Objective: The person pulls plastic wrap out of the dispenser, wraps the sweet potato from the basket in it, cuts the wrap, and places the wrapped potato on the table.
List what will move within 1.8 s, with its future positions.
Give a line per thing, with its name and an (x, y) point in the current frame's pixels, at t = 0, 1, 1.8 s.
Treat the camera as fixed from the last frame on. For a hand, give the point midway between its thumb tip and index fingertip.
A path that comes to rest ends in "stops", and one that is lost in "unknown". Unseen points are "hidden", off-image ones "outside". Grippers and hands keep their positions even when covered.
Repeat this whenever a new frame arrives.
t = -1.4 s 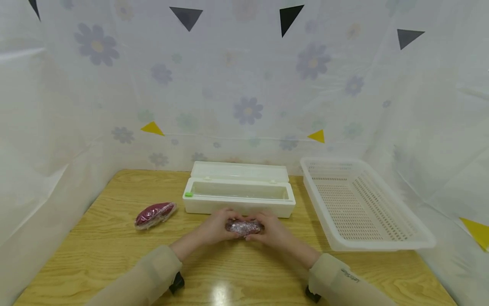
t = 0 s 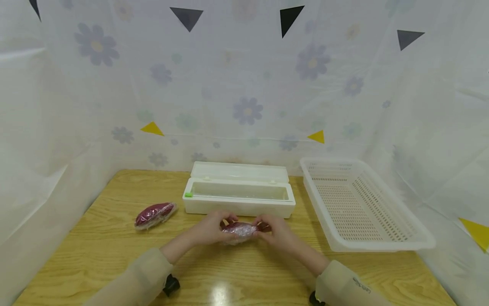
plastic-wrapped purple sweet potato: (241, 231) (190, 223) (169, 228)
left hand: (241, 230) (192, 224) (171, 228)
right hand: (254, 231) (274, 220) (284, 224)

